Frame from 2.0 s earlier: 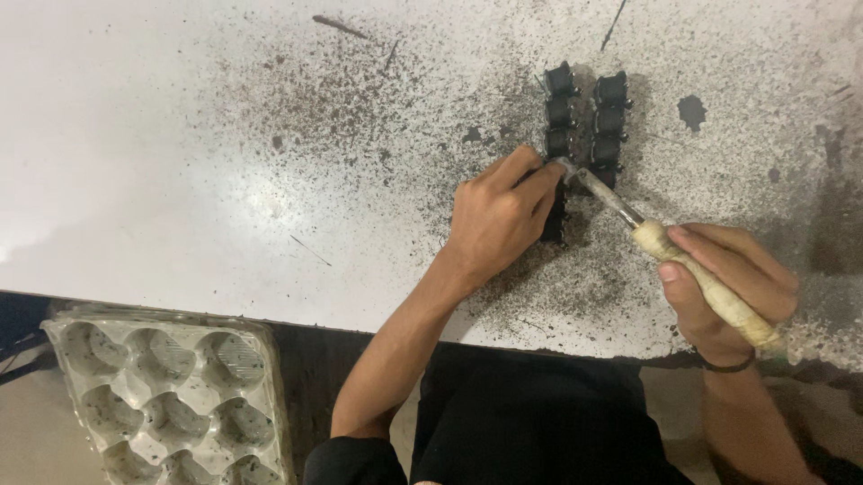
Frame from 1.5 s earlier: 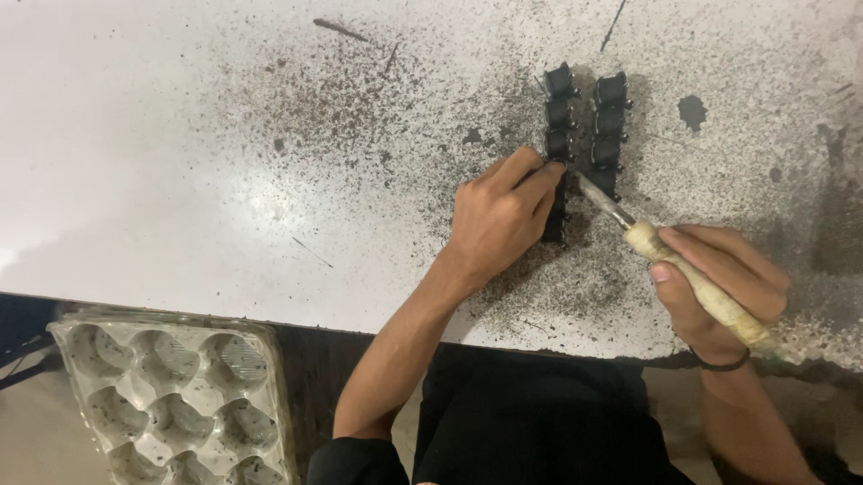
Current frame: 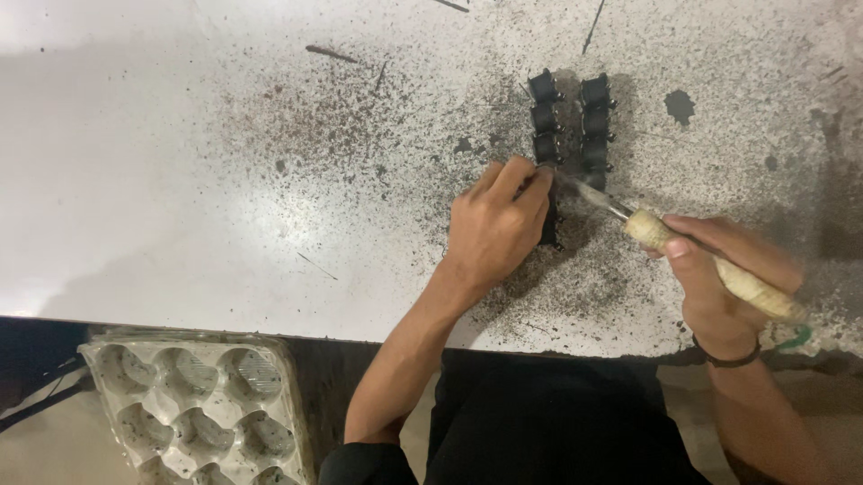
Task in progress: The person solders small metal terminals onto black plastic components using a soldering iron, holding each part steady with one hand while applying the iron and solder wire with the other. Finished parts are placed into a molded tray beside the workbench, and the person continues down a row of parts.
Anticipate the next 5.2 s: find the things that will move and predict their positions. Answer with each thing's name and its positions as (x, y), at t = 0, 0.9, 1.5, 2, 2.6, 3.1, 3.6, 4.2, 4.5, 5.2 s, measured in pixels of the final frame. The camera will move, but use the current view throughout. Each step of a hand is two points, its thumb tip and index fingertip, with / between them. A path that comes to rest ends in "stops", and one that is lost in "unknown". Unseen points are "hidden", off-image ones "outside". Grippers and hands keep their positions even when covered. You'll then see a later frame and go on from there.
soldering iron with cream taped handle: (663, 240) (673, 236) (667, 241) (661, 242) (685, 209) (672, 201) stops
thin solder wire: (526, 182) (524, 182) (522, 181) (517, 176) (517, 159) (518, 145) (524, 145) (518, 142) (515, 140) (474, 242)
left hand: (539, 189)/(544, 173) (538, 189)/(547, 176) (538, 186)/(546, 171) (537, 185)/(547, 175) (527, 146)/(546, 127) (535, 157)/(548, 143) (535, 155)/(544, 147) (537, 154)/(544, 150) stops
right hand: (673, 236)/(670, 219) (688, 235)/(682, 225) (685, 237)/(678, 223) (680, 240)/(677, 224) (702, 207)/(692, 194) (685, 199)/(674, 188) stops

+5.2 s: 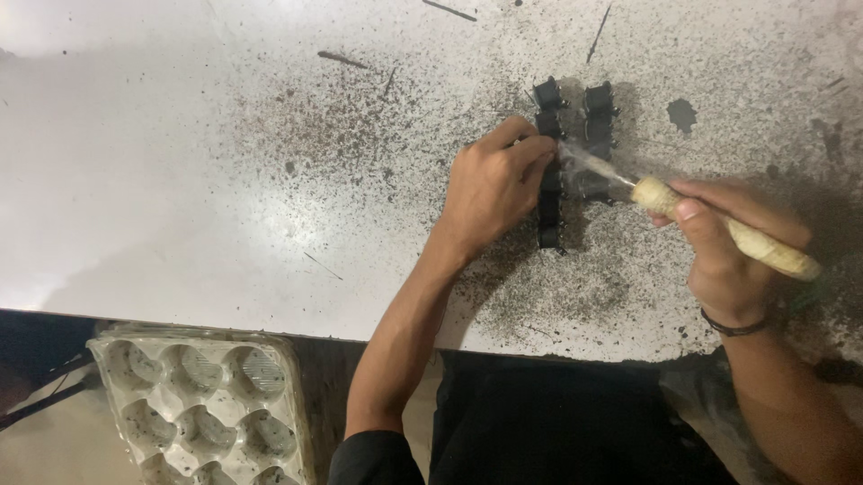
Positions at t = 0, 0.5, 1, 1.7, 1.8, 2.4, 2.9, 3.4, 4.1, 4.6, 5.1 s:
soldering iron with cream taped handle: (672, 206) (686, 179) (672, 169) (673, 171) (671, 170) (674, 174) (670, 175) (690, 131) (680, 127) stops
thin solder wire: (478, 242) (445, 319) (446, 305) (448, 295) (448, 297) (450, 301) (451, 303) (449, 296) hidden hidden hidden
left hand: (544, 152)/(548, 150) (535, 132)/(551, 123) (536, 125)/(546, 119) (541, 126)/(547, 119) (542, 123)/(551, 117) (536, 127)/(548, 118) (533, 127)/(545, 118) (537, 64)/(551, 41) (542, 97)/(551, 88) (541, 97)/(544, 94) (539, 96)/(549, 88)
right hand: (690, 201)/(676, 189) (709, 175)/(692, 162) (686, 166)/(674, 157) (686, 164)/(675, 157) (685, 165)/(674, 157) (695, 168)/(683, 156) (683, 168)/(674, 158) (705, 127)/(692, 121) (695, 122)/(683, 107) (698, 122)/(682, 116) (703, 121)/(687, 111)

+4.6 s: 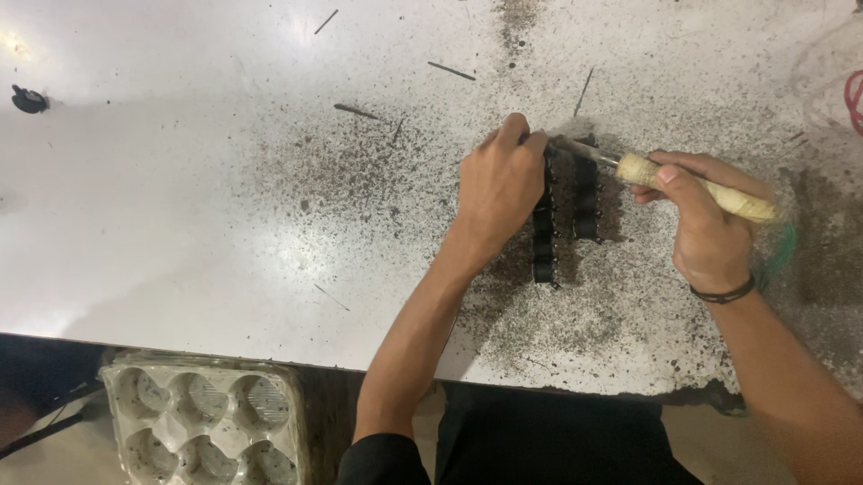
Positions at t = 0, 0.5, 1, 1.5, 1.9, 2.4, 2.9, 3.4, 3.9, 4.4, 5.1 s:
soldering iron with cream taped handle: (651, 175) (653, 177) (654, 175) (686, 173) (795, 148) outside hidden hidden hidden hidden hidden
thin solder wire: hidden hidden hidden (452, 322) (458, 323) (425, 396) (407, 383) (389, 370) (373, 357) (359, 290) (374, 266)
left hand: (532, 148)/(534, 145) (530, 147)/(538, 140) (532, 147)/(539, 139) (538, 139)/(538, 141) (554, 106)/(563, 91) (439, 261)/(449, 245) (458, 280)/(462, 271) (496, 330)/(520, 308) (370, 374)/(362, 347) (303, 344)/(320, 325) (327, 345)/(307, 333)
right hand: (669, 172)/(655, 166) (673, 171)/(659, 163) (666, 173)/(655, 165) (706, 170)/(693, 157) outside/(794, 146) (860, 402)/(854, 361) outside (706, 420)/(689, 400) (379, 357)/(395, 348) (400, 217)/(399, 222) (243, 178)/(245, 95)

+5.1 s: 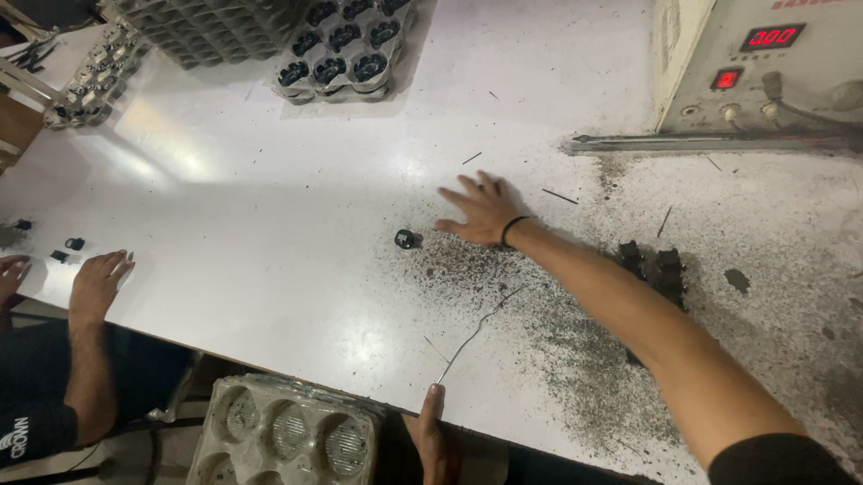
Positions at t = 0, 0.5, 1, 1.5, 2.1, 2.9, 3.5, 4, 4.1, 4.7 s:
thin solder wire: (475, 331) (472, 337) (472, 337) (472, 337) (472, 337) (472, 337) (472, 337) (488, 316) (493, 321) (474, 368)
black plastic bobbin component: (406, 240) (454, 220) (795, 293) (728, 359) hidden hidden hidden (676, 340) stops
black plastic bobbin component: (428, 208) (428, 208) (428, 208) (428, 208) (794, 313) (685, 352) (682, 358) stops
black plastic bobbin component: outside outside outside outside outside (841, 322) (688, 388) (681, 386) stops
left hand: (431, 385)/(405, 380) (446, 385)/(393, 376) (613, 331)/(609, 300) (684, 322)/(686, 315) (681, 335)/(688, 326) (678, 350)/(683, 345) (698, 361)/(703, 351) (504, 329)/(496, 311) (502, 328)/(503, 319) (545, 317)/(546, 308)
right hand: (426, 228)/(433, 184) (447, 229)/(457, 224) (781, 302)/(791, 269) (732, 376)/(739, 362) (799, 318)/(800, 307) (832, 321)/outside (703, 396)/(716, 391) outside outside outside

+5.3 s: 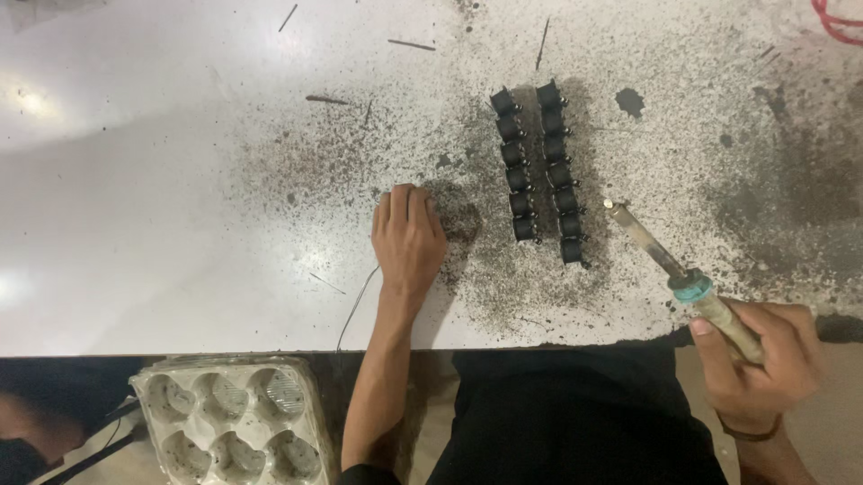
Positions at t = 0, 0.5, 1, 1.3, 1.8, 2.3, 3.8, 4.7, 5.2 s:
soldering iron with teal collar: (694, 291) (661, 271) (707, 255) (713, 261) (711, 270) (678, 261) (674, 296) (660, 288) (664, 291)
thin solder wire: (364, 287) (623, 321) (617, 317) (579, 306) (524, 291) (478, 278) (466, 303) stops
left hand: (425, 195)/(425, 194) (682, 322)/(687, 321) (623, 285)/(641, 281) (530, 205)/(544, 176) (536, 217)/(545, 191) (556, 210)/(558, 196) (549, 255)/(562, 225) stops
right hand: (703, 322)/(725, 311) (684, 322)/(716, 305) (748, 309)/(734, 239) (728, 275)/(741, 244) (730, 287)/(743, 266) (687, 286)/(703, 242) (688, 303)/(705, 271) (673, 301)/(687, 260) (675, 304)/(689, 267)

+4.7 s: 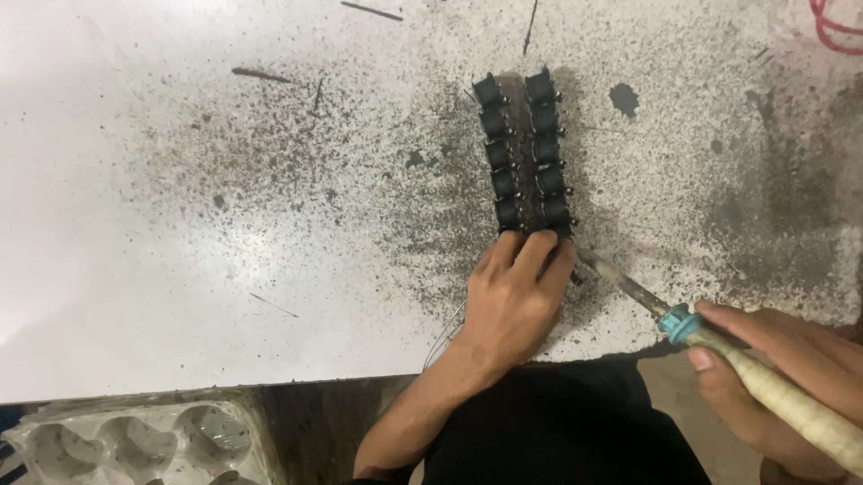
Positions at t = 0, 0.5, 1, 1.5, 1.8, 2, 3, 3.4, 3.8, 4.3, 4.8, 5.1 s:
soldering iron with cream taped handle: hidden hidden hidden hidden hidden hidden hidden hidden outside outside (760, 364) (694, 317)
soldering iron with teal collar: (689, 329) (689, 329) (737, 341) (701, 373) (711, 376) (701, 370) (734, 377) outside outside outside outside hidden
thin solder wire: (445, 330) (449, 328) (524, 260) (444, 353) (442, 347) (442, 346) (548, 299) (663, 388) (696, 417) (693, 407) (754, 417) (727, 368)
left hand: (556, 270)/(568, 243) (551, 273)/(570, 245) (526, 269)/(525, 256) (535, 301)/(554, 274) (538, 300)/(556, 271) (541, 300)/(558, 271) (530, 310)/(542, 289) (649, 386)/(665, 378) (673, 413)/(696, 407) (683, 407)/(690, 401) (777, 421)/(784, 409) (714, 372)/(727, 366)
right hand: (697, 339)/(711, 292) (695, 340)/(708, 298) (746, 349)/(753, 305) (715, 398)/(721, 348) (718, 395)/(726, 348) (715, 396)/(727, 350) (750, 381)/(775, 338) outside outside outside (754, 405)/(795, 382) (667, 417)/(704, 347)

